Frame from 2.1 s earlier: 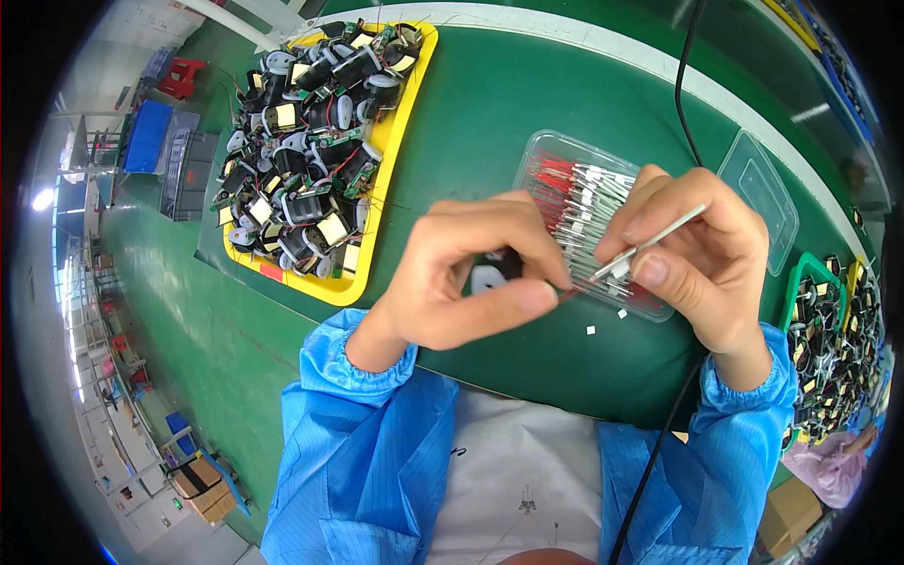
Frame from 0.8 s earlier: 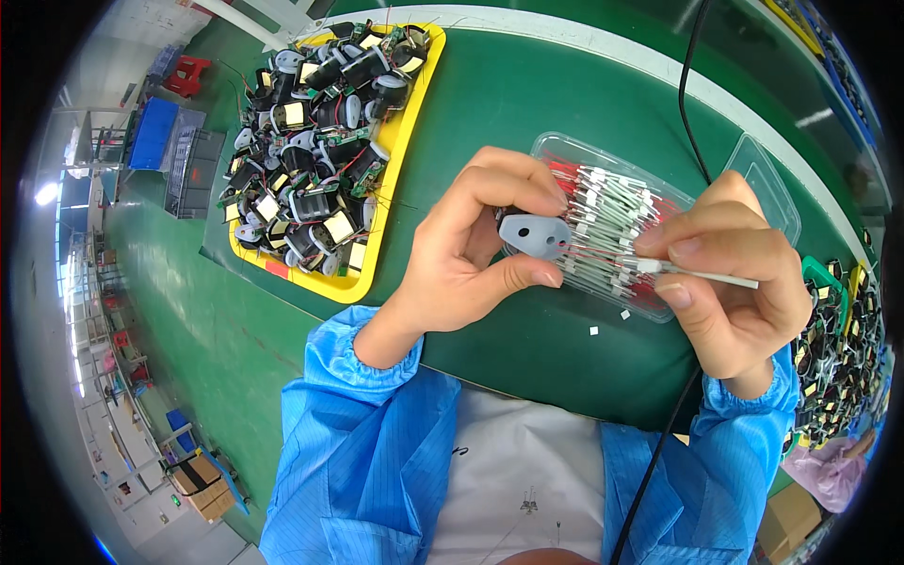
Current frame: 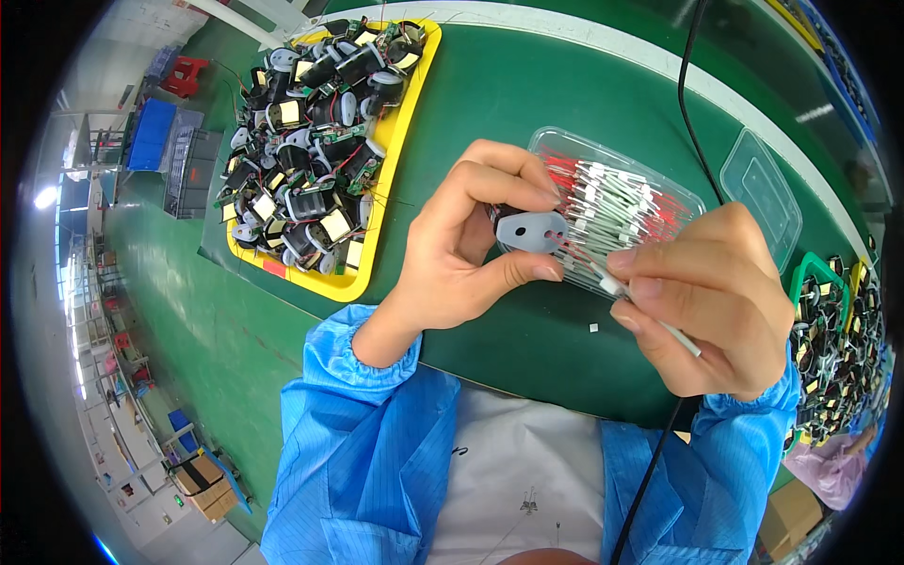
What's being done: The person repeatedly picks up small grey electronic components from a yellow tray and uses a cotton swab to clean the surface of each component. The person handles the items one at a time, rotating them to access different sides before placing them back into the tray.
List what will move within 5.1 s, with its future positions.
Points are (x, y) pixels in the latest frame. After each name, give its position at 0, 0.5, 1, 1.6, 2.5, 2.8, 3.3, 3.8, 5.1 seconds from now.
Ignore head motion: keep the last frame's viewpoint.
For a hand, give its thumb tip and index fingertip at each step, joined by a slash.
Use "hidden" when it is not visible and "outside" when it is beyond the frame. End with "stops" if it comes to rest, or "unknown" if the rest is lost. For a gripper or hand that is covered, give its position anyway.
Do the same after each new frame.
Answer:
black component with grey oval cap: (528, 230) (526, 235) (546, 228) (550, 246) (554, 239) (552, 225) (551, 234) (552, 241) (807, 60)
white probe with red wires: (614, 287) (606, 283) (589, 231) (588, 255) (587, 235) (586, 222) (583, 238) (579, 236) hidden
left hand: (558, 283)/(547, 202) (558, 285)/(549, 205) (576, 277)/(560, 203) (573, 286)/(562, 220) (581, 270)/(556, 211) (577, 264)/(554, 199) (573, 270)/(560, 218) (578, 268)/(553, 219) (371, 145)/(354, 135)
right hand: (617, 305)/(649, 292) (615, 296)/(647, 285) (600, 243)/(609, 214) (593, 259)/(599, 242) (589, 245)/(599, 230) (593, 228)/(601, 212) (592, 246)/(596, 226) (584, 238)/(591, 227) (802, 80)/(790, 68)

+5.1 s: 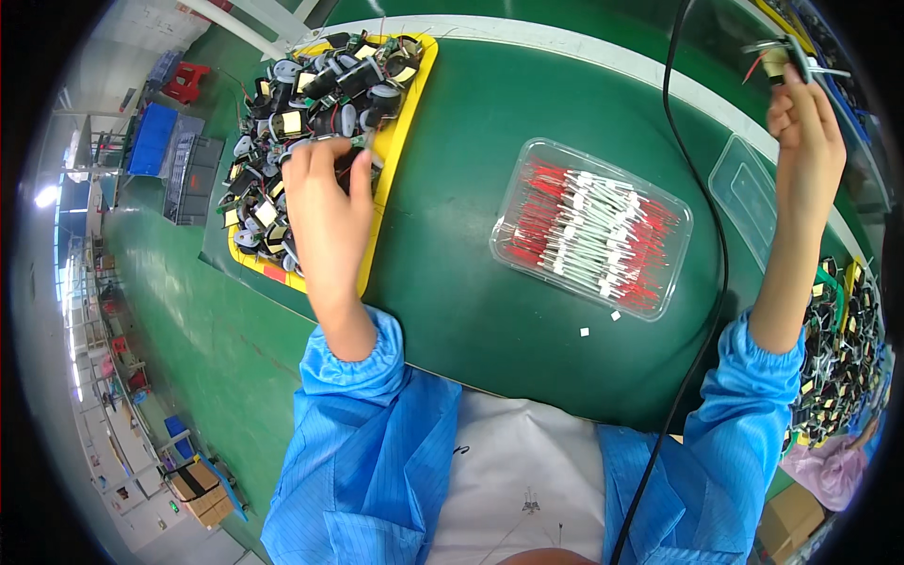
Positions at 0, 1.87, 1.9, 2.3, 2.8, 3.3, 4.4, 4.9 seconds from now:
black component with grey oval cap: (785, 61) (753, 99) stops
black component with grey oval cap: (346, 160) (518, 170) (518, 171) (528, 190) (526, 204) (539, 223) (537, 247) (543, 254)
white probe with red wires: hidden (659, 221) (658, 215) (669, 193) (663, 198) (675, 218) (646, 264) (645, 267)
left hand: (370, 157)/(353, 147) (512, 175)/(538, 139) (510, 175)/(538, 141) (530, 204)/(539, 166) (539, 223)/(538, 173) (553, 252)/(551, 195) (559, 297)/(536, 212) (563, 311)/(538, 222)
right hand: (783, 82)/(772, 71) (656, 182)/(648, 175) (660, 171)/(648, 171) (699, 162)/(676, 160) (677, 205)/(663, 169) (689, 237)/(681, 192) (644, 311)/(666, 247) (635, 302)/(665, 252)

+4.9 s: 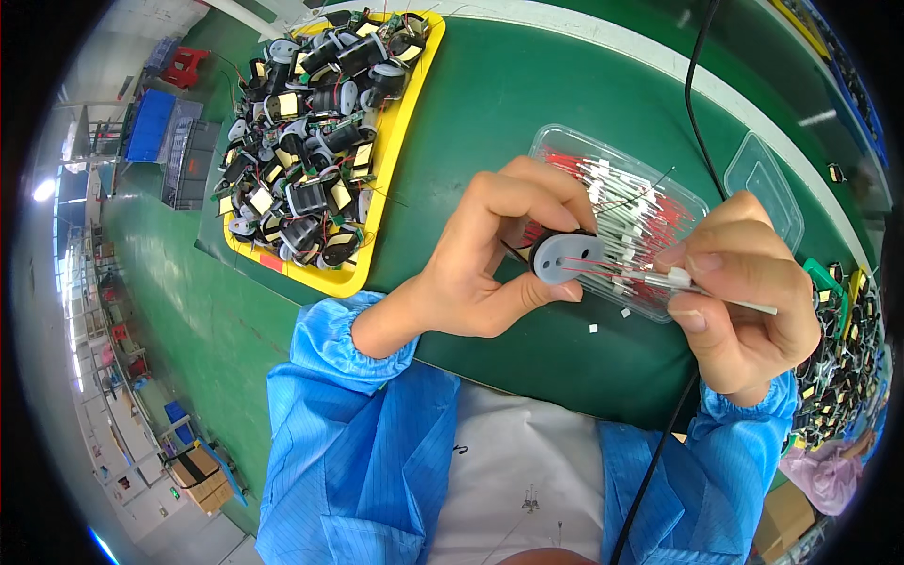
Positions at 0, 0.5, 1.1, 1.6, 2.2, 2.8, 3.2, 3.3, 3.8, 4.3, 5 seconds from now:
black component with grey oval cap: (564, 254) (528, 212) (536, 222) (553, 187) (517, 182) (543, 224) (543, 243) (542, 243) (545, 243) (549, 246) (555, 262)
white probe with red wires: (679, 281) (713, 273) (673, 265) (682, 239) (704, 245) (696, 266) (676, 276) (675, 277) (656, 280) (625, 279) (599, 272)
left hand: (582, 317)/(561, 219) (537, 255)/(564, 151) (581, 260)/(550, 194) (551, 205)/(566, 150) (534, 199)/(536, 146) (566, 285)/(557, 192) (555, 314)/(547, 211) (554, 316)/(547, 212) (558, 311)/(550, 214) (567, 314)/(556, 217) (573, 315)/(566, 233)
right hand: (665, 318)/(702, 267) (702, 325)/(730, 260) (667, 304)/(696, 253) (683, 267)/(704, 224) (700, 274)/(722, 232) (687, 297)/(716, 256) (668, 306)/(701, 267) (665, 306)/(699, 268) (648, 299)/(680, 270) (620, 294)/(648, 273) (597, 284)/(612, 253)

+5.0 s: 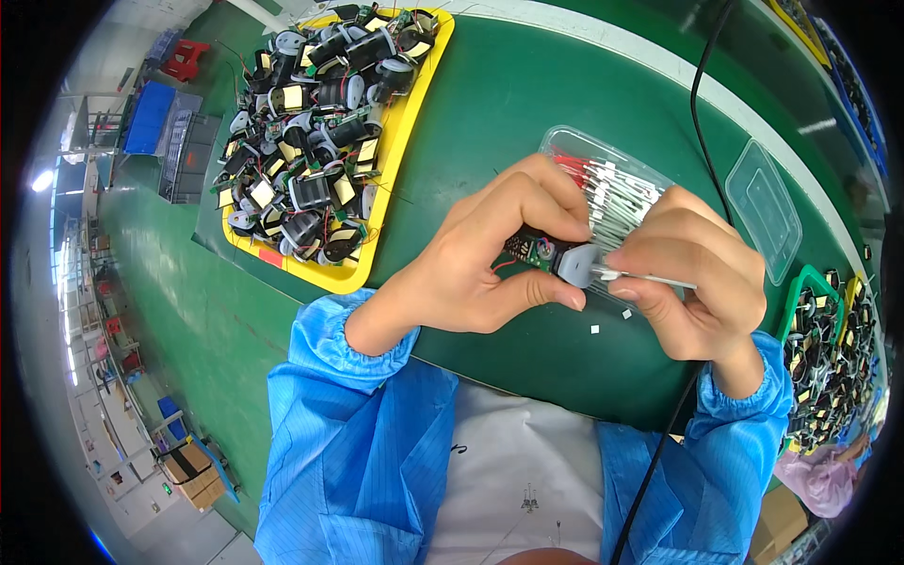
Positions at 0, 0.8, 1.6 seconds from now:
black component with grey oval cap: (565, 261) (577, 260) (583, 254)
white probe with red wires: (609, 273) (617, 276) (622, 257)
left hand: (581, 315)/(577, 233) (591, 325)/(584, 236) (604, 309)/(591, 226)
right hand: (606, 284)/(623, 254) (600, 281)/(623, 258) (605, 260)/(623, 241)

